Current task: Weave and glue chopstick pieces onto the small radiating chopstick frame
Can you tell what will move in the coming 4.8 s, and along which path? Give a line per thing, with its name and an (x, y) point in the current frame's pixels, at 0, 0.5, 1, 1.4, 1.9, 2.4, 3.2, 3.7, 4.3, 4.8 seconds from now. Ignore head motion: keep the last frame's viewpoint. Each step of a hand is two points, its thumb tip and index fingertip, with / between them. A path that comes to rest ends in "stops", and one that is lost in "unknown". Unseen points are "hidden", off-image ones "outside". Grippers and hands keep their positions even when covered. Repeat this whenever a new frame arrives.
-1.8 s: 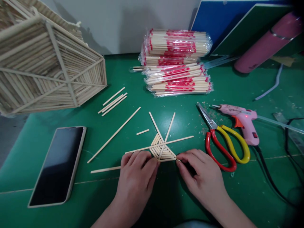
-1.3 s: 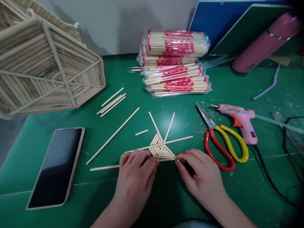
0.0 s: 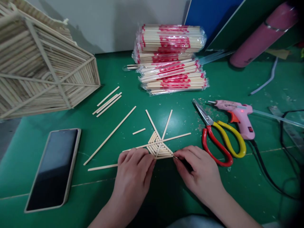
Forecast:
long wooden chopstick: (131, 163) (117, 171) (126, 213) (143, 224) (147, 212) (154, 195) (154, 197) (152, 199) (154, 213) (150, 207)
red and yellow scissors: (215, 130) (215, 130) (213, 130) (237, 152) (206, 195) (199, 189) (202, 195) (199, 193) (200, 193) (198, 191)
left hand: (153, 160)/(156, 161) (144, 168)/(147, 166) (150, 202)/(153, 208) (158, 217)/(154, 220) (147, 197)/(147, 203) (160, 187)/(159, 185) (170, 193)/(172, 189) (168, 192)/(171, 196) (172, 205)/(180, 226) (170, 198)/(177, 210)
right hand: (178, 159)/(173, 156) (178, 163)/(174, 156) (226, 139)/(225, 131) (254, 162)/(240, 145) outside/(205, 178) outside/(197, 175) (205, 223)/(194, 188) (200, 227)/(193, 185) (197, 222)/(192, 180) (199, 215)/(192, 190)

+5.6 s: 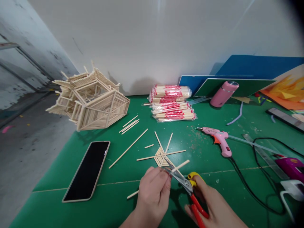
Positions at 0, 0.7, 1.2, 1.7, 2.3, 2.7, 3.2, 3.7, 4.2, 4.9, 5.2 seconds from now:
long wooden chopstick: (159, 179) (160, 181) (164, 186) (161, 183) (166, 186) (162, 182) (167, 187) (165, 184) (164, 187) (166, 188) (167, 189)
red and yellow scissors: (192, 190) (192, 191) (195, 195) (193, 192) (195, 195) (193, 191) (195, 195) (194, 192) (194, 193) (196, 194) (197, 196)
left hand: (167, 178)/(174, 184) (170, 178)/(174, 189) (174, 180)/(181, 191) (171, 181)/(176, 189) (178, 181)/(182, 189) (172, 180)/(178, 189) (180, 182)/(182, 189) (174, 179)/(179, 189) (174, 181)/(179, 190) (180, 185)/(181, 188) (181, 185)/(183, 191)
right hand: (186, 206)/(184, 183) (185, 211)/(185, 186) (189, 215)/(186, 186) (188, 212)/(186, 185) (189, 217)/(186, 188) (189, 210)/(186, 182) (190, 215)/(187, 191) (189, 212)/(190, 180) (190, 212)/(188, 187) (192, 216)/(188, 182) (191, 217)/(187, 191)

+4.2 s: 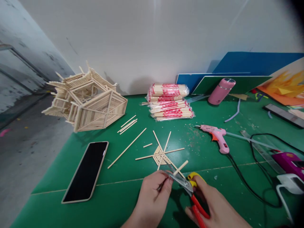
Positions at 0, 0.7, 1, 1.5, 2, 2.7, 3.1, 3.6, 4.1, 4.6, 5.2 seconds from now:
long wooden chopstick: (162, 185) (164, 186) (165, 187) (164, 184) (162, 184) (164, 184) (164, 183) (163, 181) (163, 183) (166, 190) (164, 184)
red and yellow scissors: (192, 191) (194, 191) (195, 193) (194, 191) (193, 192) (194, 188) (194, 187) (194, 188) (193, 189) (196, 196) (194, 188)
left hand: (172, 179)/(177, 188) (178, 183)/(179, 186) (178, 182)/(181, 189) (173, 180)/(182, 187) (171, 178)/(177, 187) (178, 179)/(180, 188) (177, 180)/(179, 189) (171, 177)/(177, 181) (173, 178)/(181, 183) (175, 184)/(181, 194) (173, 180)/(182, 185)
right hand: (188, 209)/(187, 185) (190, 212)/(187, 179) (189, 214)/(185, 188) (190, 212)/(187, 181) (191, 211)/(187, 191) (191, 212)/(188, 175) (190, 210)/(189, 174) (191, 209)/(188, 179) (191, 213)/(188, 177) (197, 216)/(187, 190) (192, 210)/(191, 174)

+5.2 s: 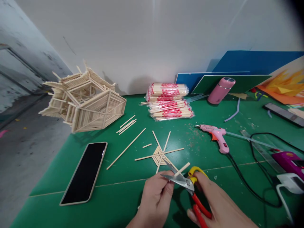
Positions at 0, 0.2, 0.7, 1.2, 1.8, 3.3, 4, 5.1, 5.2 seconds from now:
long wooden chopstick: (164, 186) (164, 188) (164, 189) (165, 188) (168, 191) (167, 202) (169, 192) (146, 177) (145, 174)
red and yellow scissors: (194, 189) (194, 191) (194, 194) (195, 192) (197, 197) hidden (198, 194) (203, 157) (204, 155)
left hand: (173, 181)/(182, 186) (176, 180)/(181, 189) (178, 180)/(179, 187) (177, 182)/(182, 190) (179, 184)/(183, 195) (179, 201)/(180, 207) (181, 189)/(182, 199) (165, 166)/(167, 174) (162, 163)/(165, 169)
right hand: (192, 211)/(191, 175) (193, 212)/(191, 176) (191, 211)/(186, 184) (193, 213)/(189, 177) (195, 217)/(188, 188) unknown

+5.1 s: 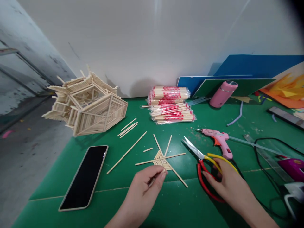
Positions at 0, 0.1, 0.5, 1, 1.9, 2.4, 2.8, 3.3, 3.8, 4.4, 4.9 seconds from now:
long wooden chopstick: (147, 184) (145, 181) (129, 179) (128, 171) (130, 169) (130, 169) (129, 176) stops
short cut chopstick piece: hidden hidden hidden hidden hidden hidden hidden (172, 170) (167, 175) (167, 172) (167, 172)
plastic-wrapped chopstick pair: (175, 122) (175, 122) (175, 122) (174, 122) (170, 128) (170, 120) (173, 126) stops
left hand: (167, 172)/(168, 181) (164, 169)/(166, 175) (149, 168)/(152, 163) (144, 168)/(149, 163) (146, 166)/(150, 162) (147, 167)/(151, 161) (147, 170)/(149, 164) (148, 175)/(150, 167) (159, 177)/(159, 176) (161, 175)/(161, 173) (161, 173)/(160, 177)
right hand: (206, 171)/(210, 160) (210, 170)/(214, 159) (179, 124)/(176, 119) (165, 120)/(166, 116) (168, 117)/(168, 114) (167, 122)/(166, 119) (173, 127)/(172, 128) (174, 172)/(170, 168) (169, 176)/(166, 175) (174, 173)/(173, 169) (173, 172)/(173, 172)

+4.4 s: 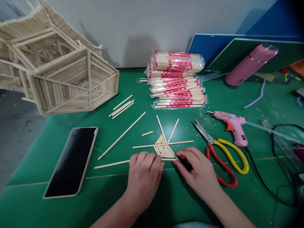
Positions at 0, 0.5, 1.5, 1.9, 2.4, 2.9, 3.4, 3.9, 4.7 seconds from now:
pink hot glue gun: (232, 122) (232, 122) (232, 122) (232, 122) (235, 122) (225, 143) (204, 169) (201, 168) (200, 168)
short cut chopstick piece: (169, 160) (168, 158) (169, 159) (169, 167) stops
left hand: (162, 163)/(162, 161) (161, 161)/(160, 164) (161, 163)/(166, 159) (163, 164)/(165, 165) (165, 169)/(166, 170) (162, 170)/(165, 168) (163, 170)/(166, 169) (164, 170)/(166, 171) (164, 170)/(165, 172)
right hand: (178, 161)/(176, 156) (175, 160)/(175, 159) (180, 160)/(179, 156) (236, 143)/(240, 136) (237, 131)/(239, 130) (231, 162)/(221, 156) (208, 191)/(200, 181) (206, 191)/(197, 176) (203, 191)/(195, 173)

